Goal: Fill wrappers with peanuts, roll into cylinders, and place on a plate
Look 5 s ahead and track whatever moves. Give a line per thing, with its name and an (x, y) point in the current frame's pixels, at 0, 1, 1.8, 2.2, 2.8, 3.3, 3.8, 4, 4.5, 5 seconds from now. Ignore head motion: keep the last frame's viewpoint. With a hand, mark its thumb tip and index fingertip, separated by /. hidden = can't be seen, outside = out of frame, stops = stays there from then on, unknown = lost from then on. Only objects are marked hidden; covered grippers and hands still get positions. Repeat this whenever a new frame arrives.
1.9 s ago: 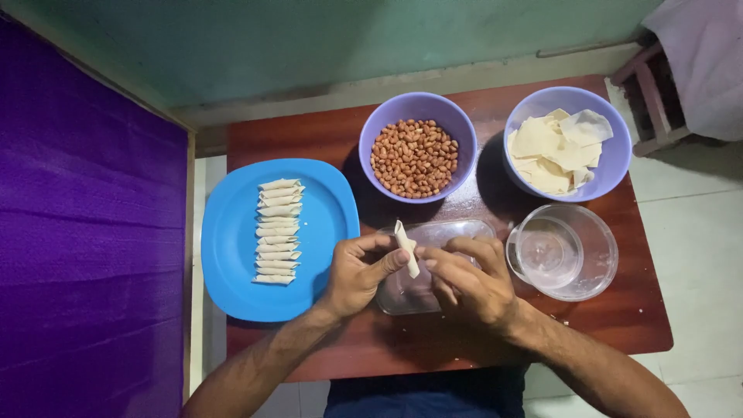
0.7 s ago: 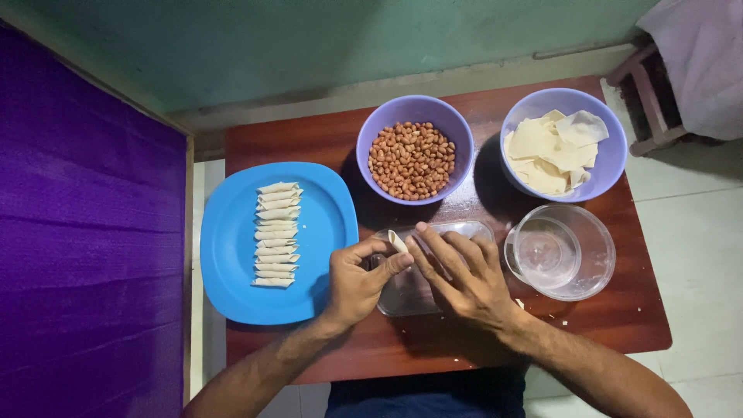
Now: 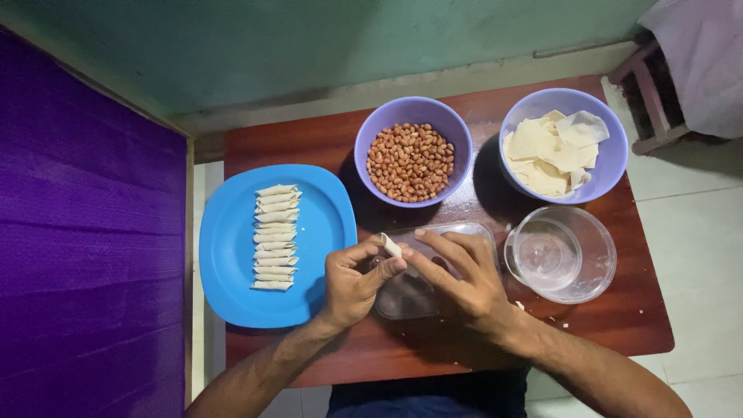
rolled wrapper cylinder: (391, 246) (401, 254) (422, 263) (417, 266) (412, 261) (418, 266) (414, 274) (412, 276) (404, 271) (415, 268)
left hand: (407, 261)/(401, 261) (407, 266)/(404, 248) (417, 270)/(417, 266) (416, 274)/(420, 272) (417, 298)/(410, 294) (375, 255)/(405, 249) (416, 267)/(409, 291) (420, 277)/(410, 291) (418, 280)/(408, 279) (418, 279)/(410, 266)
right hand: (430, 266)/(403, 252) (417, 276)/(423, 240) (429, 269)/(438, 245) (428, 271)/(437, 241) (437, 266)/(450, 236) (436, 277)/(456, 251) (425, 282)/(436, 269) (425, 280)/(434, 268) (434, 274)/(441, 251) (421, 272)/(421, 248)

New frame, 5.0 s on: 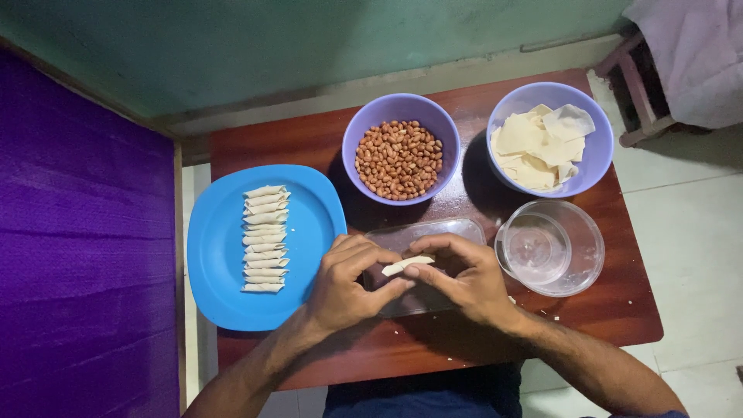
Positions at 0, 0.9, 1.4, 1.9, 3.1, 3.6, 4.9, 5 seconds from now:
rolled wrapper cylinder: (407, 265) (414, 265) (412, 265) (411, 261) (294, 294) (261, 299) (268, 296) (268, 296)
left hand: (411, 276)/(402, 263) (411, 277)/(407, 257) (406, 268)/(402, 249) (411, 278)/(406, 257) (270, 305)/(272, 301) (239, 308)/(239, 308) (259, 269)/(256, 265) (259, 267)/(258, 262)
right hand: (414, 269)/(413, 244) (416, 271)/(417, 236) (413, 279)/(417, 240) (420, 269)/(423, 234) (304, 306)/(301, 293) (275, 305)/(269, 302) (302, 297)/(301, 297) (315, 294)/(313, 296)

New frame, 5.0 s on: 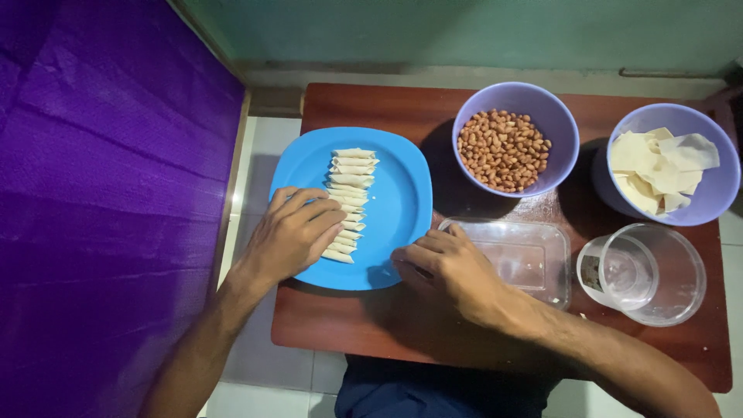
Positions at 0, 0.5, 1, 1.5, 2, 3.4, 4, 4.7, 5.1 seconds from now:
thin translucent wrapper sheet: (690, 152) (690, 152) (690, 152) (689, 146) (684, 154) (685, 153) (700, 141) (700, 140) outside
left hand: (342, 225)/(341, 221) (353, 209)/(350, 210) (468, 201)/(432, 207) (601, 195)/(587, 181) (628, 158)/(643, 154) (692, 155)/(701, 141) (699, 139)/(718, 118) (676, 159)/(720, 115) (682, 131)/(726, 91)
right hand: (400, 264)/(399, 265) (483, 271)/(485, 270) (678, 200)/(663, 189) (634, 183)/(651, 160) (715, 163)/(709, 152) (668, 182)/(707, 129) (722, 145)/(713, 139) (729, 145)/(718, 147) outside

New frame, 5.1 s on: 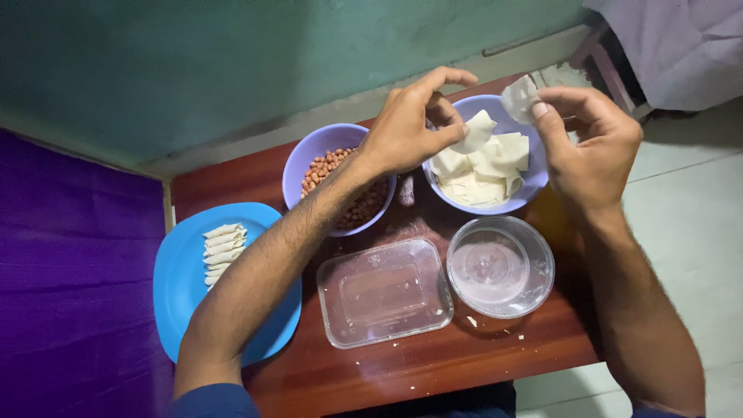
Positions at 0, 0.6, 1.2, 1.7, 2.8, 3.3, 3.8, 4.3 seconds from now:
stack of wrapper sheets: hidden hidden hidden hidden (473, 135) (459, 132) stops
left hand: (461, 130)/(474, 85) (451, 123)/(466, 94) (461, 135)/(477, 113) (460, 143)/(471, 124) (480, 166)/(493, 101) (453, 139)/(458, 130) (446, 129)/(451, 123) (449, 130)/(447, 124)
right hand: (541, 102)/(539, 94) (492, 160)/(499, 136) (515, 191)/(504, 162) (506, 180)/(481, 168) (484, 136)/(490, 131) (488, 169)/(488, 160) (479, 192)/(474, 157) (485, 190)/(475, 158)

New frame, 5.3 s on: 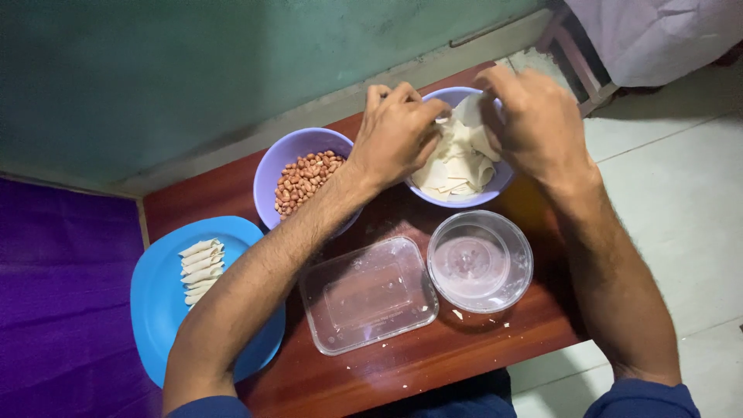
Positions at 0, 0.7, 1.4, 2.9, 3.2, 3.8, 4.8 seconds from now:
stack of wrapper sheets: (439, 124) (433, 120) (428, 125) (444, 134) (435, 143) stops
square dough wrapper: hidden hidden hidden (477, 130) (469, 129) (503, 88) hidden
left hand: (441, 134)/(447, 112) (428, 123)/(431, 110) (420, 125)/(423, 118) (431, 142)/(436, 134) (455, 168)/(454, 137) (437, 144)/(441, 125) (433, 147)/(435, 123)
right hand: (489, 96)/(488, 85) (466, 185)/(459, 166) (453, 190)/(451, 165) (480, 145)/(480, 130) (472, 139)/(466, 127) (505, 83)/(517, 65) (463, 153)/(453, 107)

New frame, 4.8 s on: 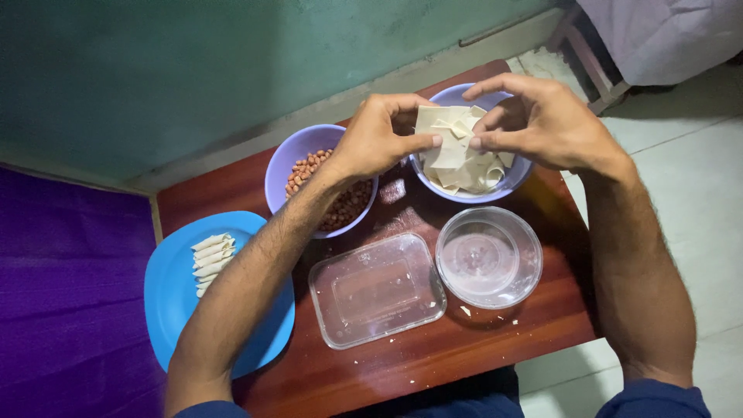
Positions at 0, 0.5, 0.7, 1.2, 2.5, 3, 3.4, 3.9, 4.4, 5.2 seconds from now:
square dough wrapper: hidden (463, 132) (462, 131) (434, 124) (362, 221) (326, 286) (320, 305) (316, 307) (328, 302) (335, 289)
square dough wrapper: hidden (472, 116) (472, 119) (480, 122) (454, 147) stops
left hand: (444, 143)/(446, 120) (452, 155)/(453, 118) (452, 132)/(450, 129) (423, 119)/(425, 110) (355, 240)/(358, 211) (330, 309)/(294, 267) (310, 294)/(316, 304) (297, 289)/(305, 288) (321, 297)/(316, 289) (319, 288)/(321, 299)
right hand: (473, 150)/(464, 103) (484, 115)/(481, 73) (487, 111)/(486, 72) (491, 96)/(492, 67) (381, 225)/(368, 215) (342, 302)/(327, 266) (331, 296)/(323, 303) (326, 328)/(322, 307) (336, 285)/(351, 319) (338, 280)/(335, 285)

